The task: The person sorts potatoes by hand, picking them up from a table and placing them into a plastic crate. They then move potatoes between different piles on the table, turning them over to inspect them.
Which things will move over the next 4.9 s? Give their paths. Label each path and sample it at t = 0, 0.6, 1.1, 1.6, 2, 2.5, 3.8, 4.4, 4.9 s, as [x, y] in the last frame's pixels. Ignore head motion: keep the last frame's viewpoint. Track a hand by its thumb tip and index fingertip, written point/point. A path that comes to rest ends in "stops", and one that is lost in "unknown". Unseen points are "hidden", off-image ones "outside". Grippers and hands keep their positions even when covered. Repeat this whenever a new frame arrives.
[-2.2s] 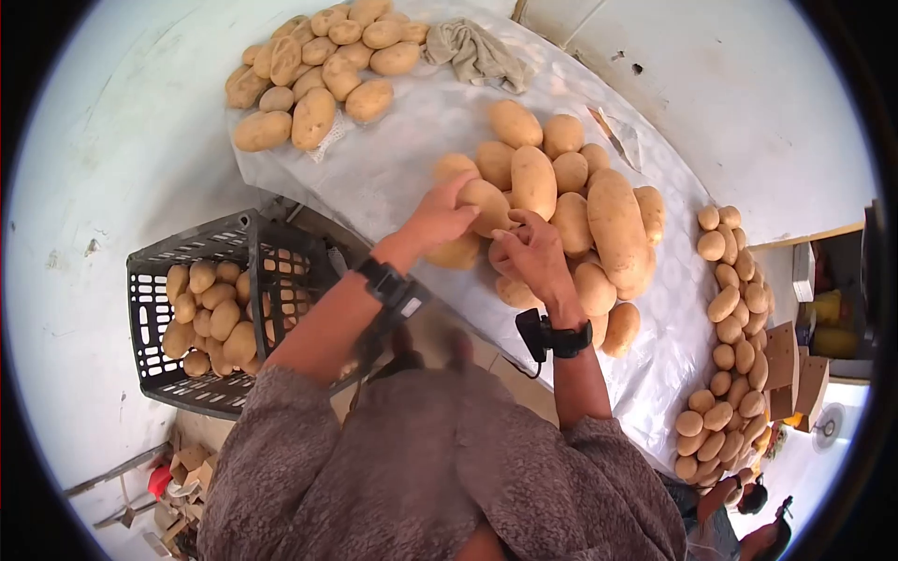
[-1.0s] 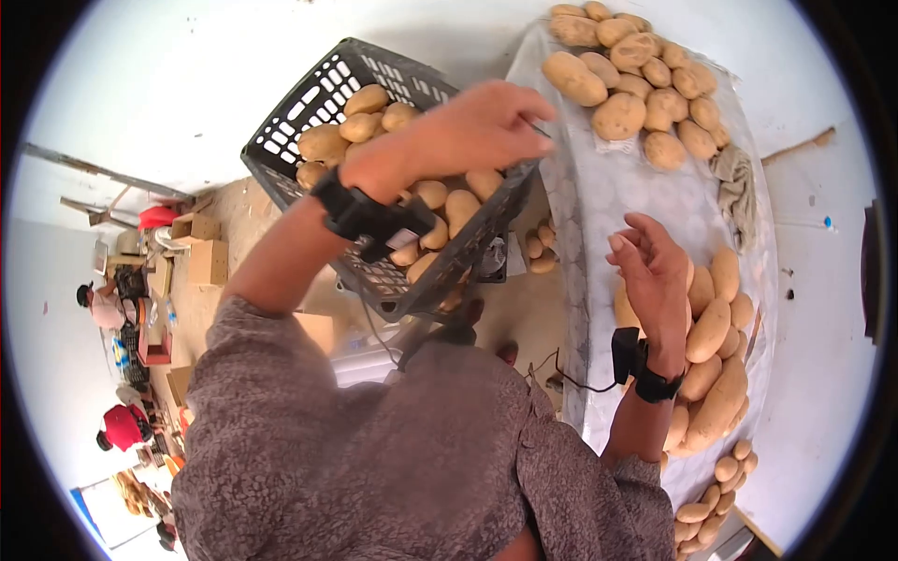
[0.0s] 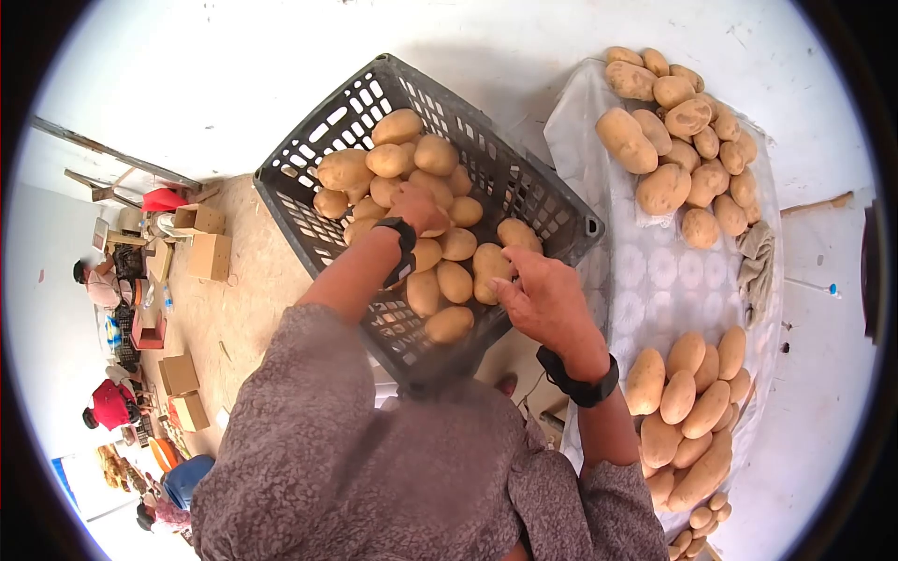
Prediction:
smooth oval potato: [432, 188] [431, 189] [412, 206] [599, 413] [640, 512] [640, 558] outside outside outside
left hand: [443, 221]/[417, 198] [435, 226]/[426, 199] [415, 196]/[416, 179] [606, 406]/[620, 378] [656, 491]/[652, 486] [632, 540]/[641, 521] outside outside outside/[620, 559]
right hand: [493, 284]/[508, 264] [495, 290]/[513, 279] [525, 311]/[537, 284] [597, 466]/[663, 416] [617, 519]/[658, 505] [624, 557]/[633, 541] outside outside outside

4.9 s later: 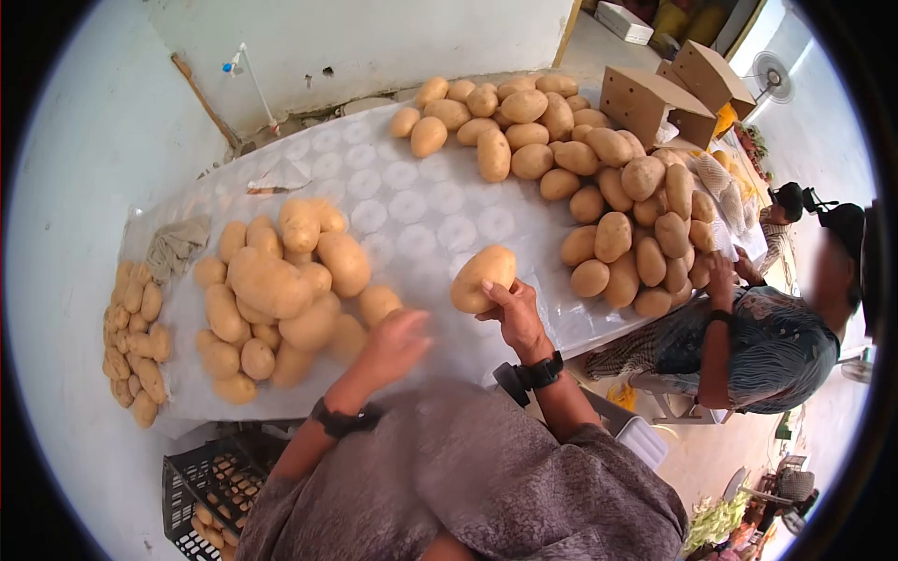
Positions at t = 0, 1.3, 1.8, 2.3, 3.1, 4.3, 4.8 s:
smooth oval potato: [483, 278] [543, 219] stops
speckled oval potato: [379, 304] [379, 304] [379, 304] [377, 303] [389, 299] [397, 307] [434, 294]
left hand: [424, 341]/[425, 312] [373, 331]/[358, 312] [372, 332]/[362, 312] [367, 335]/[360, 309] [383, 331]/[371, 305] [386, 338]/[376, 307] [400, 338]/[396, 313]
right hand: [483, 283]/[479, 276] [548, 212]/[543, 235] [428, 274]/[441, 276] [366, 333]/[400, 296] [395, 319]/[385, 280] [414, 330]/[392, 279] [437, 298]/[430, 276]

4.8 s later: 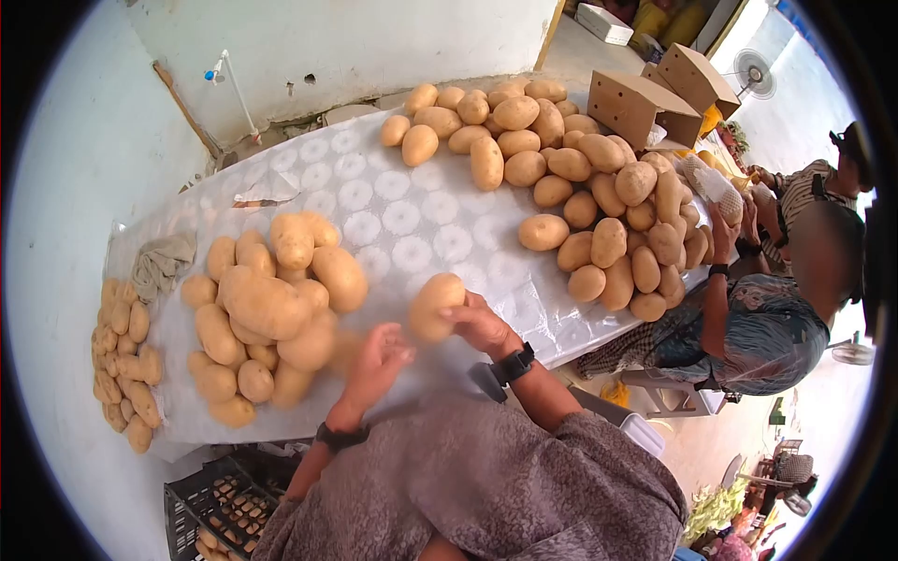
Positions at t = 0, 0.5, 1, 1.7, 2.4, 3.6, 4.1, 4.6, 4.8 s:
speckled oval potato: [436, 307] [519, 206] [509, 191] [512, 199] stops
left hand: [405, 353]/[398, 327] [393, 355]/[389, 341] [382, 348]/[376, 335] [383, 347]/[376, 339] [383, 346]/[376, 338] [330, 383]/[329, 377] [325, 380]/[327, 375] [331, 375]/[330, 367] [335, 375]/[335, 364]
right hand: [442, 312]/[430, 288] [510, 213]/[522, 191] [515, 205]/[516, 173] [471, 227]/[480, 190] [422, 310]/[430, 282] [354, 379]/[357, 328] [293, 359]/[288, 296] [267, 342]/[246, 282] [259, 341]/[246, 277]

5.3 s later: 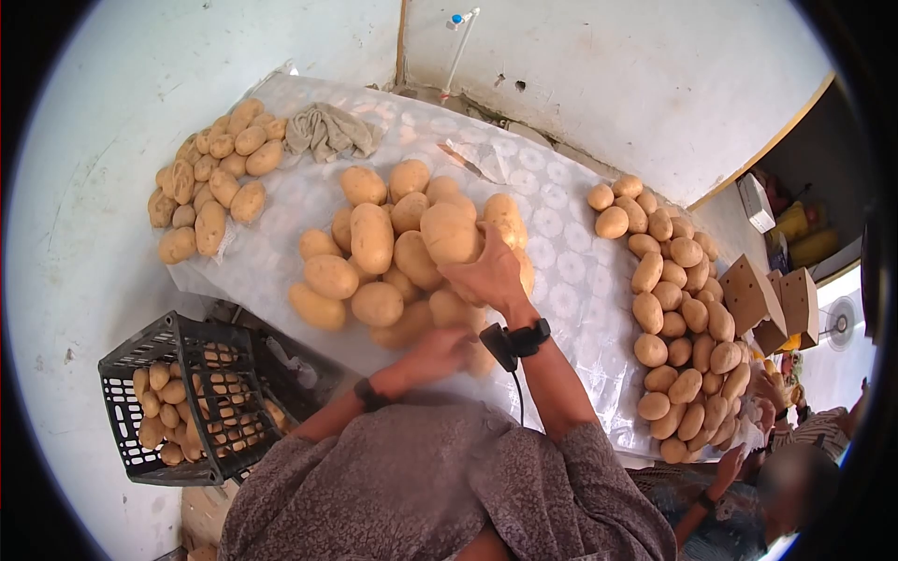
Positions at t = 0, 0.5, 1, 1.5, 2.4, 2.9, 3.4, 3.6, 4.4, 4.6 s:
very large long potato: [452, 238] [487, 282] [498, 303] [509, 331] [557, 342] [635, 371] [657, 365] [653, 366] [647, 372] [647, 372]
left hand: [470, 350]/[474, 339] [466, 326]/[479, 302] [477, 346]/[492, 313] [491, 360]/[504, 322] [519, 374]/[532, 336] [517, 375]/[531, 356] [508, 374]/[522, 357] [493, 366]/[506, 349] [467, 350]/[474, 343] [470, 349]/[475, 343]
right hand: [447, 271]/[484, 225] [499, 314]/[499, 256] [500, 354]/[512, 275] [511, 382]/[518, 294] [573, 364]/[553, 326] [638, 374]/[646, 364] [646, 358]/[675, 381] [644, 359]/[677, 376] [489, 291]/[492, 261] [477, 285]/[482, 260]

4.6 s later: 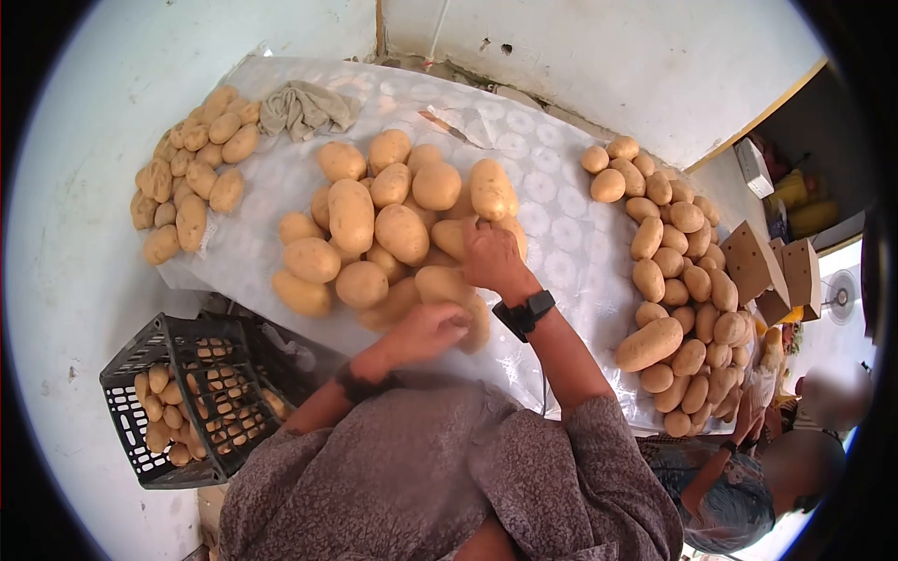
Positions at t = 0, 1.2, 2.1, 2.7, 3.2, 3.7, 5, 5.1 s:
slim oblong potato: [453, 238] [517, 273] [699, 282] [678, 298] stops
large broad potato: [514, 238] [514, 238] [514, 238] [514, 238] [508, 245] [503, 235] [548, 284] [547, 288]
left hand: [460, 328]/[467, 320] [493, 298]/[494, 257] [473, 327]/[481, 306] [444, 332]/[439, 304] [437, 321]/[425, 288] [437, 318]/[422, 288] [523, 315]/[510, 273] [531, 317]/[519, 272]
right hand: [466, 258]/[470, 232] [523, 306]/[516, 252] [688, 290]/[708, 284] [679, 292]/[690, 289] [493, 269]/[527, 255] [478, 256]/[520, 243] [558, 307]/[545, 268] [559, 317]/[548, 270]

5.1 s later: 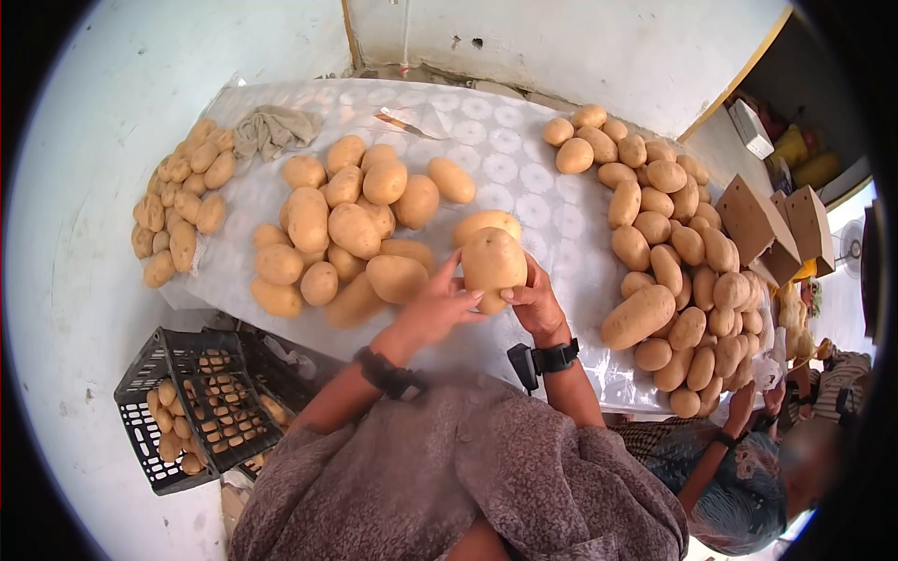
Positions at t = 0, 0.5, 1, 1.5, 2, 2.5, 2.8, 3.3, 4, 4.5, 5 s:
large broad potato: [494, 264] [529, 289] [648, 271] [694, 267] [695, 269] [699, 277] stops
plump rounded potato: [397, 278] [397, 278] [397, 278] [397, 278] [399, 277] [404, 272] [421, 264] [507, 284] [644, 278] [674, 245] [658, 225]
left hand: [479, 295]/[468, 253] [508, 316]/[511, 255] [468, 305]/[478, 266] [400, 291]/[399, 267] [393, 301]/[395, 258] [403, 295]/[399, 246] [428, 293]/[414, 237] [494, 308]/[490, 264] [467, 316]/[474, 291] [448, 311]/[448, 289] [421, 311]/[421, 292]
right hand: [505, 292]/[496, 246] [526, 327]/[544, 255] [653, 289]/[659, 259] [690, 276]/[707, 268] [694, 271]/[713, 266] [592, 272]/[609, 253] [530, 298]/[544, 271] [502, 312]/[500, 272] [633, 298]/[661, 262] [668, 261]/[694, 230] [676, 241]/[678, 216]

